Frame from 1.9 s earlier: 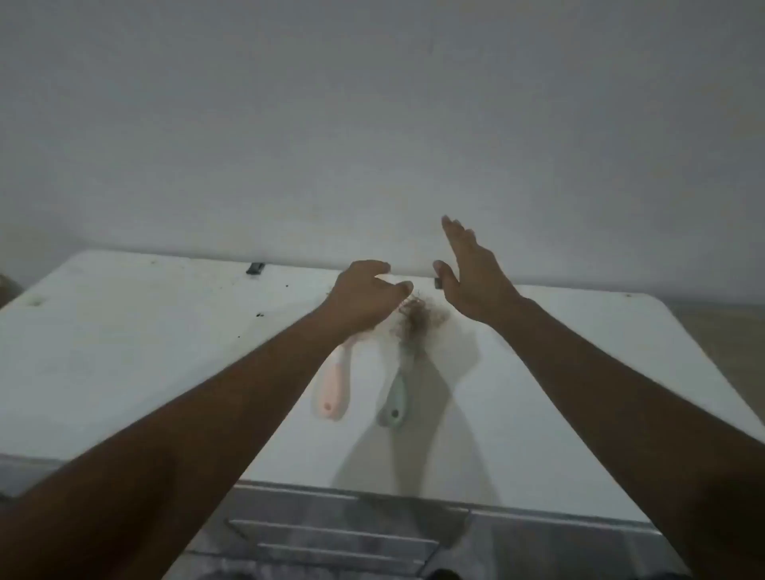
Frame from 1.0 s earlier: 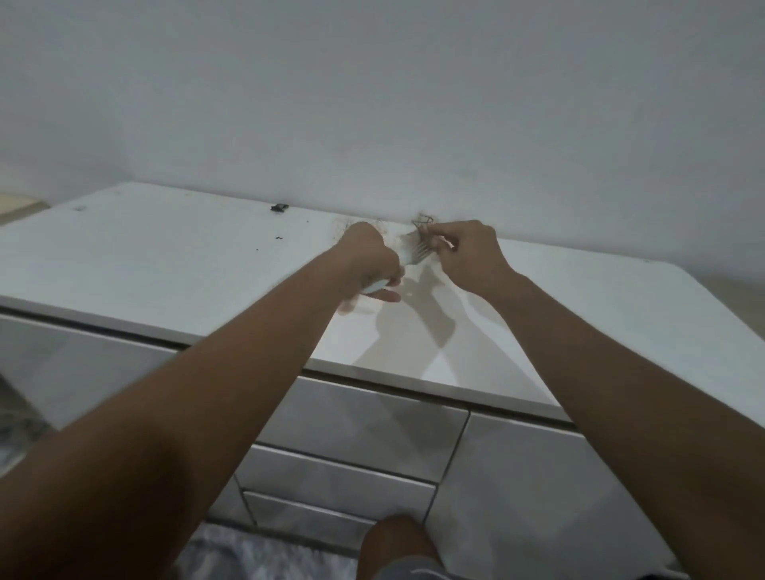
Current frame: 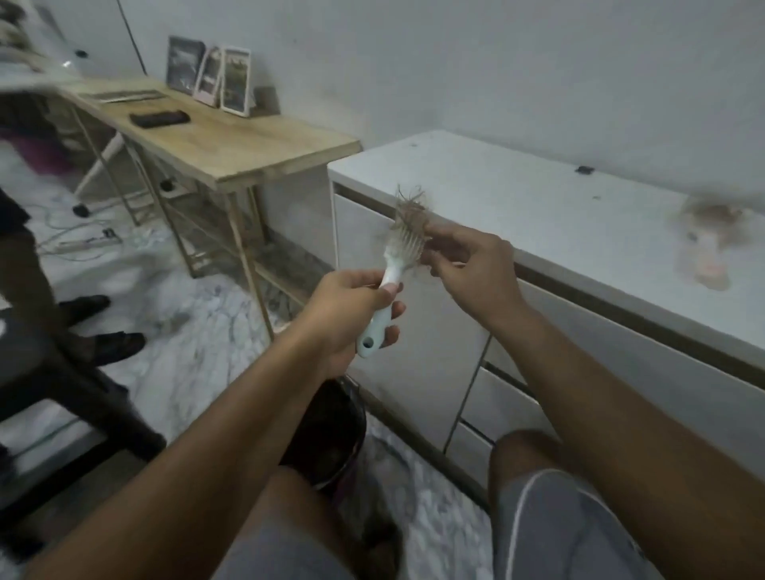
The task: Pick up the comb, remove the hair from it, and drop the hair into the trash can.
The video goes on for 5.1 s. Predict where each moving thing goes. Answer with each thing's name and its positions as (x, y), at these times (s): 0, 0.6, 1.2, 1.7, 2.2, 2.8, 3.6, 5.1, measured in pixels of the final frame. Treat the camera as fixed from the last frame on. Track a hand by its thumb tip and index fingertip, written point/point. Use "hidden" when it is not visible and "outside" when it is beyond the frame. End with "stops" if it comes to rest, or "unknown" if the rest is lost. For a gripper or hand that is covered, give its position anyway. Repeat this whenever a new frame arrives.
mint green hairbrush: (392, 275) (318, 386) (277, 434) (240, 445) (250, 443) (260, 438) (243, 436) (268, 433)
tangled clump of brown hair: (411, 215) (325, 332) (279, 392) (224, 413) (238, 404) (251, 403) (230, 398) (270, 389)
left hand: (391, 292)/(396, 289) (320, 385)/(325, 382) (279, 447)/(287, 435) (241, 456)/(258, 450) (250, 454)/(263, 447) (261, 451)/(274, 443) (245, 448)/(257, 440) (275, 456)/(275, 432)
right hand: (425, 254)/(426, 228) (343, 343)/(339, 338) (299, 411)/(296, 391) (319, 395)/(315, 394) (306, 448)/(287, 382) (285, 397)/(284, 398) (313, 403)/(292, 384) (260, 406)/(259, 384)

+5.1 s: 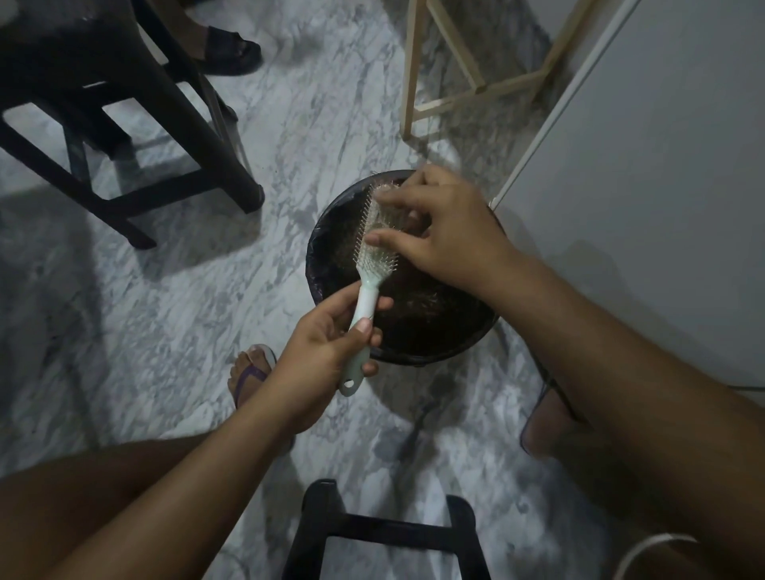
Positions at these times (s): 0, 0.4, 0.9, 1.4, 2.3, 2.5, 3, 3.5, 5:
mint green hairbrush: (369, 288) (359, 299) (352, 282) (365, 287) (370, 287) (372, 283) (365, 278) (356, 272) (360, 278)
tangled clump of brown hair: (394, 213) (426, 156) hidden hidden hidden hidden hidden hidden hidden
left hand: (370, 323)/(380, 284) (364, 326)/(376, 302) (358, 314)/(365, 282) (367, 319)/(375, 283) (371, 321)/(379, 285) (374, 317)/(383, 283) (368, 313)/(379, 280) (361, 303)/(371, 272) (364, 316)/(376, 281)
right hand: (369, 235)/(379, 193) (423, 127)/(420, 132) (437, 288)/(435, 242) (384, 240)/(378, 214) (434, 218)/(413, 189) (374, 266)/(369, 213) (428, 168)/(428, 172) (437, 317)/(433, 251) (401, 234)/(386, 191)

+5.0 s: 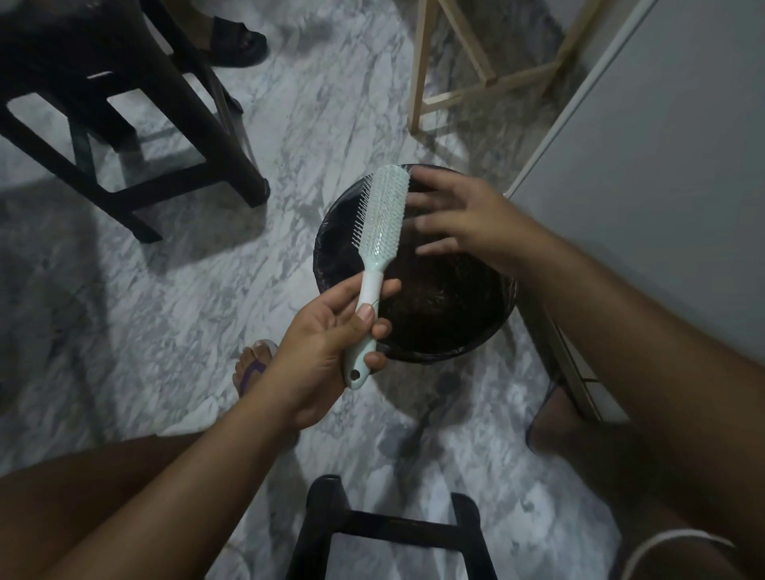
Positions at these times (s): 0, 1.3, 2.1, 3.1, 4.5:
mint green hairbrush: (373, 274) (381, 276) (370, 265) (393, 290) (380, 279)
left hand: (376, 313)/(388, 277) (384, 314)/(392, 273) (375, 304)/(384, 267) (394, 330)/(403, 290) (380, 316)/(390, 280)
right hand: (414, 229)/(399, 185) (397, 226)/(396, 205) (459, 263)/(456, 265) (426, 204)/(431, 202) (425, 195)/(430, 198)

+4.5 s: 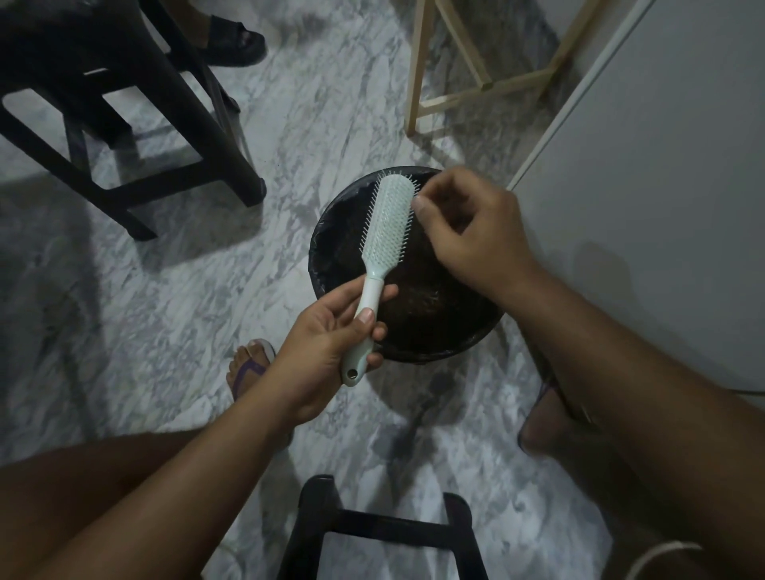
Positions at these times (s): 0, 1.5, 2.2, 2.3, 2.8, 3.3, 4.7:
mint green hairbrush: (374, 279) (393, 278) (392, 271) (394, 270) (382, 258) (398, 276) (419, 285)
left hand: (374, 315)/(384, 280) (394, 321)/(404, 287) (389, 312)/(401, 279) (390, 312)/(402, 279) (379, 303)/(392, 268) (391, 320)/(405, 281) (407, 329)/(423, 291)
right hand: (420, 197)/(424, 199) (396, 229)/(398, 218) (416, 199)/(431, 213) (432, 179)/(443, 197) (448, 210)/(439, 206) (422, 192)/(433, 193) (438, 170)/(440, 166)

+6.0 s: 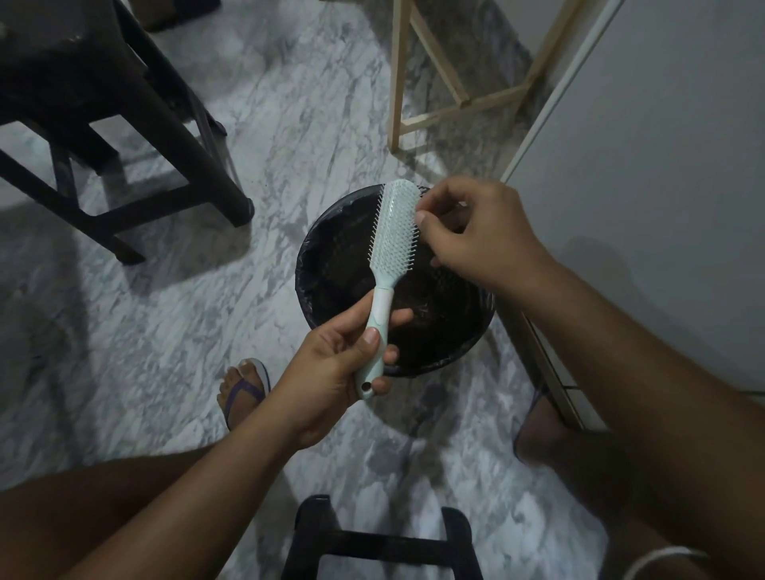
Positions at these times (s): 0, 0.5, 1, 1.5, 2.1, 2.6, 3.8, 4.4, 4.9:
mint green hairbrush: (384, 288) (385, 293) (392, 280) (380, 283) (380, 267) (389, 290) (388, 286) (386, 287) (381, 287)
left hand: (383, 335)/(395, 291) (382, 341)/(391, 294) (388, 333)/(403, 286) (382, 333)/(394, 287) (380, 322)/(390, 273) (389, 339)/(397, 291) (387, 334)/(393, 287) (388, 347)/(397, 295) (389, 348)/(399, 293)
right hand: (420, 215)/(420, 214) (418, 224)/(418, 228) (437, 184)/(432, 207) (415, 196)/(418, 198) (454, 145)/(450, 160) (396, 241)/(397, 235) (387, 223)/(392, 215) (394, 228)/(398, 225) (419, 189)/(418, 196)

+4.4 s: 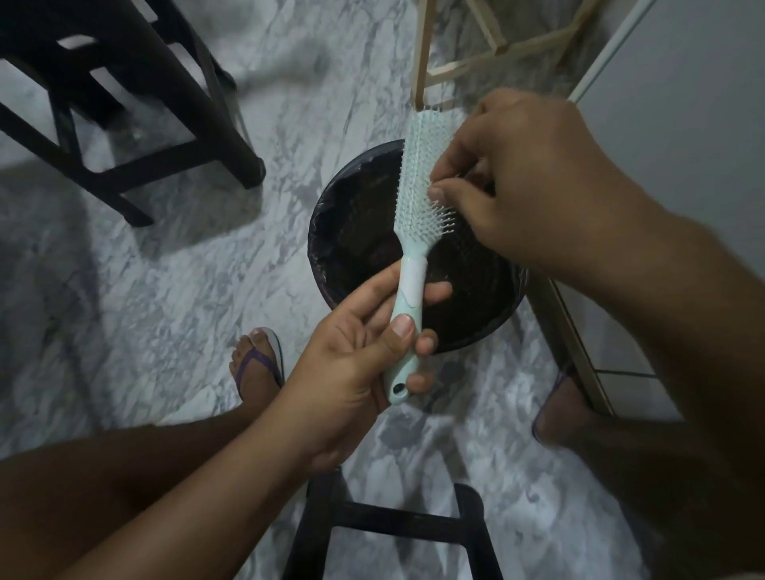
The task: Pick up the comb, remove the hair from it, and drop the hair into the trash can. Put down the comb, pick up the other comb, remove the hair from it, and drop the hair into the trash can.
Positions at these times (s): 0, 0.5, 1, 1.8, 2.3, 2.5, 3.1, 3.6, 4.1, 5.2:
mint green hairbrush: (415, 255) (409, 254) (415, 259) (399, 254) (409, 253) (424, 256) (402, 254) (431, 260) outside hidden
left hand: (416, 326)/(427, 264) (418, 328)/(430, 262) (420, 327)/(426, 261) (404, 305)/(413, 252) (410, 305)/(422, 254) (420, 314)/(436, 263) (400, 302)/(415, 260) (425, 306)/(436, 258) outside unknown
right hand: (428, 181)/(432, 178) (463, 129)/(461, 139) (421, 193)/(427, 175) (467, 143)/(465, 132) (434, 152)/(455, 99) (423, 168)/(461, 111) (420, 184)/(435, 120) (443, 152)/(469, 114) outside unknown

